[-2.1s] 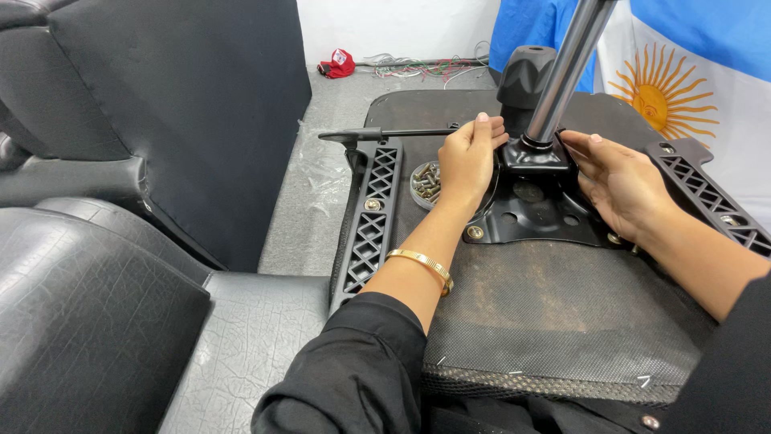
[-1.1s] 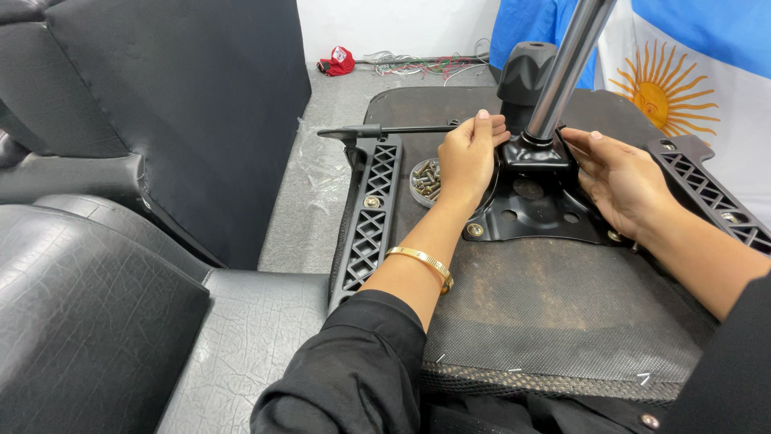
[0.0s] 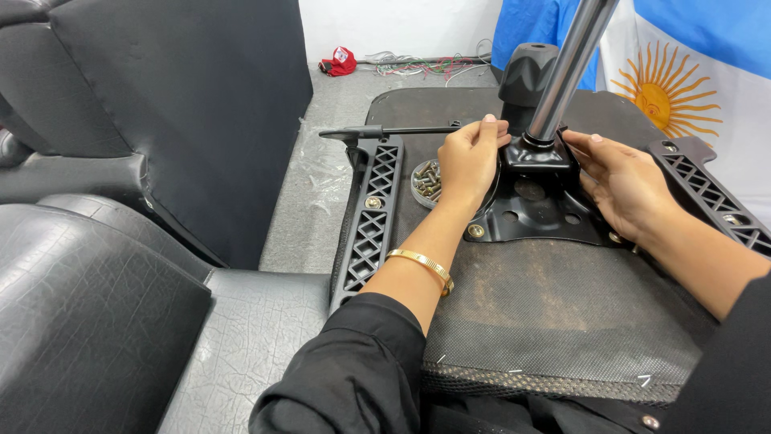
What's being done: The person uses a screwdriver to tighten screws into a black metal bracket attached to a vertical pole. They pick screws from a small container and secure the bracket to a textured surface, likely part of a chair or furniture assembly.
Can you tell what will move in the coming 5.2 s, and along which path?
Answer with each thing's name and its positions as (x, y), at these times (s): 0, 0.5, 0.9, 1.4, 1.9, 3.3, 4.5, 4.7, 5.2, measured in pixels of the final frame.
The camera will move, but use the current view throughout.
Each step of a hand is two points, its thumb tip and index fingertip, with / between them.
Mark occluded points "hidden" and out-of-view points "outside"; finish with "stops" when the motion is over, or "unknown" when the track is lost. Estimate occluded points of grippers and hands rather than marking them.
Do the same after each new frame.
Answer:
black-handled screwdriver: hidden hidden (673, 241) (673, 241) (669, 240) (696, 181) (683, 147) (699, 150) (703, 149)
left hand: (491, 117)/(503, 125) (510, 126)/(512, 125) (505, 118)/(510, 119) (547, 138)/(538, 146) (562, 266)/(561, 229) (542, 148)/(540, 147) (626, 205)/(623, 201) (630, 228)/(630, 220) (626, 224)/(631, 219)
right hand: (595, 138)/(568, 138) (556, 171)/(555, 142) (619, 145)/(615, 125) (625, 174)/(628, 158) (620, 190)/(627, 175) (763, 125)/(713, 144) (732, 116)/(710, 125) (746, 118)/(719, 123) (761, 125)/(724, 137)

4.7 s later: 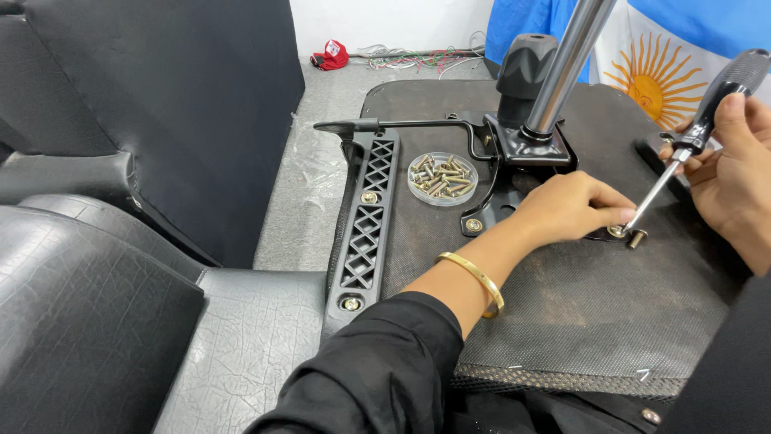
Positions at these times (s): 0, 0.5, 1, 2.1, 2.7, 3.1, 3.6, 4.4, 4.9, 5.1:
black-handled screwdriver: (694, 140) (697, 139) (704, 138) (683, 132) (701, 142) (699, 139) (689, 135) (684, 131) (679, 127) (679, 125)
left hand: (627, 218)/(626, 210) (623, 215)/(627, 210) (625, 217)/(624, 208) (636, 210)/(633, 199) (645, 214)/(634, 201) (643, 214)/(633, 200) (646, 216)/(624, 205) (556, 124)/(583, 143) (550, 122)/(580, 137) (550, 122)/(579, 137)
right hand: (739, 106)/(713, 113) (754, 114)/(717, 126) (758, 123)/(713, 138) (706, 93)/(686, 98) outside/(733, 94) (757, 60)/(732, 91) (756, 85)/(731, 43) (750, 83)/(709, 74) (713, 104)/(692, 90) (713, 107)/(682, 86)

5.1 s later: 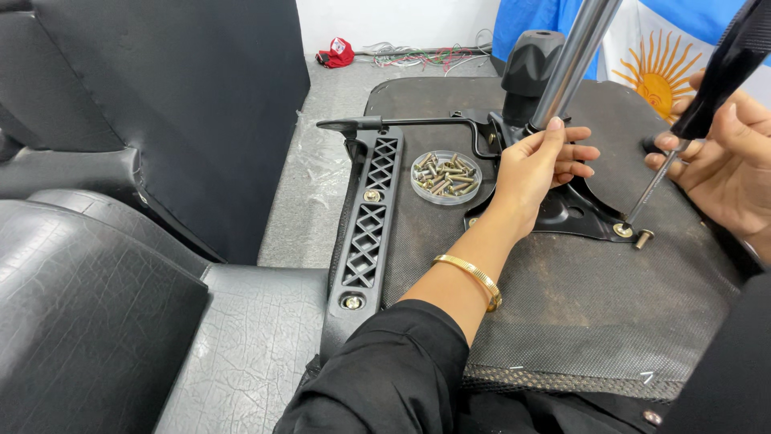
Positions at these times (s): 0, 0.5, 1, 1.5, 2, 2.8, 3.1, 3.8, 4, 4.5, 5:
right hand: (726, 106)/(695, 84) (721, 116)/(687, 100) (719, 109)/(685, 108) (728, 107)/(691, 105) (726, 104)/(686, 106) (720, 112)/(683, 103) (728, 108)/(689, 109) (717, 110)/(688, 94) (716, 109)/(684, 91) (722, 111)/(691, 99) (721, 109)/(687, 103)

